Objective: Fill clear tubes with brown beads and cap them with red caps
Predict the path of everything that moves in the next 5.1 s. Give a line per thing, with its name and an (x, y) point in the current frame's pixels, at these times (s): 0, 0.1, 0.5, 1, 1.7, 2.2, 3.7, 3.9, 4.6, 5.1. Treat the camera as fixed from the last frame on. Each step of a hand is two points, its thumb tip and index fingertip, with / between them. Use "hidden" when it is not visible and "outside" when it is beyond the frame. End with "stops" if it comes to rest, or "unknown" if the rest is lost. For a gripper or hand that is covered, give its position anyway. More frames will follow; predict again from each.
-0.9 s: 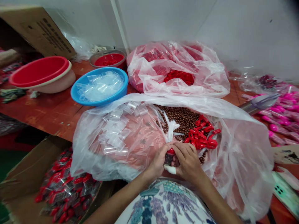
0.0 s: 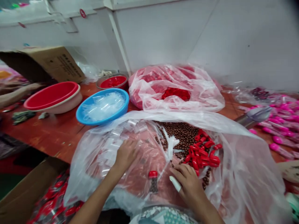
clear plastic tube: hidden (150, 146) (176, 138) (185, 135) (181, 146) (176, 164) (175, 167) (175, 168) (180, 172) (178, 171)
left hand: (138, 147)/(140, 143) (152, 146)/(155, 140) (177, 138)/(180, 138) (189, 138)/(189, 129) (188, 151)/(186, 138) (181, 174)/(180, 160) (180, 174)/(179, 161) (180, 175)/(180, 162) (186, 180)/(186, 168) (185, 179)/(184, 166)
right hand: (176, 177)/(169, 169) (182, 177)/(174, 168) (196, 183)/(183, 169) (197, 176)/(186, 165) (202, 160)/(198, 150) (184, 166)/(180, 158) (186, 174)/(182, 163) (185, 178)/(182, 165) (191, 175)/(189, 164) (190, 178)/(188, 167)

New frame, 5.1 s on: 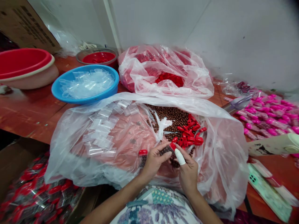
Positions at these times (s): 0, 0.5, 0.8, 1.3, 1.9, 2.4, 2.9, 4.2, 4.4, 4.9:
clear plastic tube: (166, 150) (164, 151) (164, 159) (164, 159) (159, 162) (150, 162) stops
red cap: (173, 146) (169, 148) (168, 152) (167, 152) (161, 154) (150, 153) stops
clear plastic tube: hidden hidden hidden hidden hidden hidden hidden (164, 117) (169, 116) (179, 118)
left hand: (173, 154)/(173, 144) (171, 155)/(172, 145) (167, 146)/(171, 143) (163, 145)/(170, 142) (159, 147)/(168, 149) (108, 149)/(112, 146) (149, 125)/(152, 119) (164, 116)/(164, 115) (169, 115)/(168, 114) (179, 117)/(177, 116)
right hand: (177, 154)/(176, 145) (165, 162)/(171, 144) (164, 164)/(168, 148) (175, 157)/(174, 148) (158, 167)/(161, 150) (146, 171)/(147, 151) (174, 152)/(167, 143) (165, 165)/(161, 151) (171, 159)/(166, 149) (187, 157)/(177, 143)

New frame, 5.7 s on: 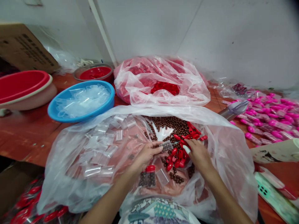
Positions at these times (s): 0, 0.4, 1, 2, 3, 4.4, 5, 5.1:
clear plastic tube: (166, 146) (167, 155) (170, 160) (168, 176) (164, 186) (137, 163) stops
red cap: hidden (178, 139) (170, 149) (169, 165) (165, 175) (143, 156) stops
clear plastic tube: (163, 177) (163, 177) (163, 177) hidden hidden (176, 156) (162, 132) (164, 132)
left hand: (164, 149)/(165, 144) (164, 159)/(164, 154) (169, 164)/(169, 158) (166, 154)/(178, 162) (161, 167)/(170, 166) (170, 156)/(171, 149) (166, 135)/(165, 130) (165, 132)/(165, 128)
right hand: (185, 146)/(183, 140) (183, 145)/(181, 138) (180, 161)/(175, 152) (167, 184)/(173, 162) (163, 196)/(165, 171) (178, 160)/(179, 148) (189, 157)/(186, 150) (191, 160)/(187, 153)

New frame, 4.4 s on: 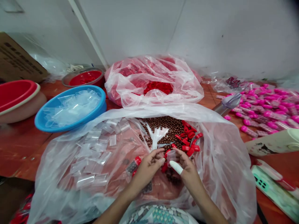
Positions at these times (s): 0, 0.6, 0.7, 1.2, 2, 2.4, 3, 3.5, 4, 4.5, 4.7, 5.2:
clear plastic tube: (172, 157) (158, 133) (160, 132) (167, 135) (175, 138) (165, 149) (155, 159) (153, 164) (155, 163) (159, 168) (158, 166) (150, 166)
left hand: (164, 159)/(166, 151) (160, 136)/(159, 131) (160, 134)/(160, 129) (168, 135)/(168, 132) (175, 137)/(174, 134) (165, 153)/(164, 144) (157, 164)/(157, 152) (153, 169)/(155, 160) (153, 164)/(158, 159) (157, 167)/(161, 160) (156, 166)/(160, 159) (146, 163)/(152, 160)
right hand: (172, 162)/(174, 149) (184, 158)/(181, 150) (187, 161)/(182, 154) (185, 164)/(178, 156) (186, 164)/(179, 156) (185, 169)/(179, 161) (178, 156)/(172, 149) (171, 143)/(164, 143) (163, 156)/(159, 155) (166, 161)/(160, 157) (165, 160)/(162, 156) (170, 168)/(166, 163)

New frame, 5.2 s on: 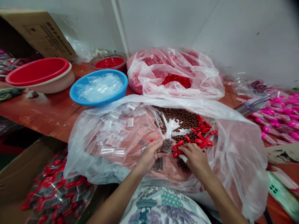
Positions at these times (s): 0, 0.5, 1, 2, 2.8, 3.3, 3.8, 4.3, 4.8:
clear plastic tube: (167, 146) (172, 151) (176, 155) (176, 159) (174, 163) (172, 164) (162, 166) (159, 163) (159, 163)
red cap: hidden (188, 148) (184, 148) (179, 151) (177, 154) (174, 157) (163, 157) (159, 153) (159, 153)
left hand: (164, 143)/(169, 142) (171, 148)/(174, 147) (176, 153)/(178, 151) (174, 146)/(181, 149) (171, 146)/(180, 146) (175, 150)/(179, 147) unknown
right hand: (182, 154)/(178, 149) (199, 146)/(196, 140) (194, 153)/(195, 145) (177, 165)/(181, 149) (179, 169)/(183, 149) (174, 169)/(175, 152) (163, 170)/(161, 153) (167, 163)/(167, 150) (185, 159)/(178, 150)

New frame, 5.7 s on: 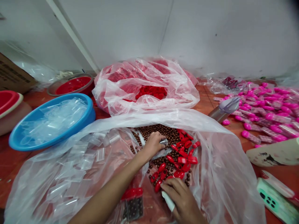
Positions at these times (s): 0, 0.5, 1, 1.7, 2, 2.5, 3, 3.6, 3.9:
clear plastic tube: (164, 143) (168, 137) (163, 148) (148, 192) (145, 201) (137, 198) (138, 200) (145, 198) (146, 197)
left hand: (165, 146)/(167, 138) (171, 143)/(172, 132) (169, 157)/(167, 140) (155, 208)/(155, 177) (151, 218)/(152, 186) (137, 207)/(141, 186) (138, 206)/(144, 185) (146, 206)/(150, 181) (146, 207)/(150, 182)
right hand: (176, 199)/(160, 186) (175, 198)/(160, 186) (176, 198)/(165, 186) (160, 198)/(157, 190) (157, 210)/(153, 192) (160, 182)/(152, 174) (161, 187)/(155, 171) (150, 209)/(150, 182) (155, 205)/(152, 183)

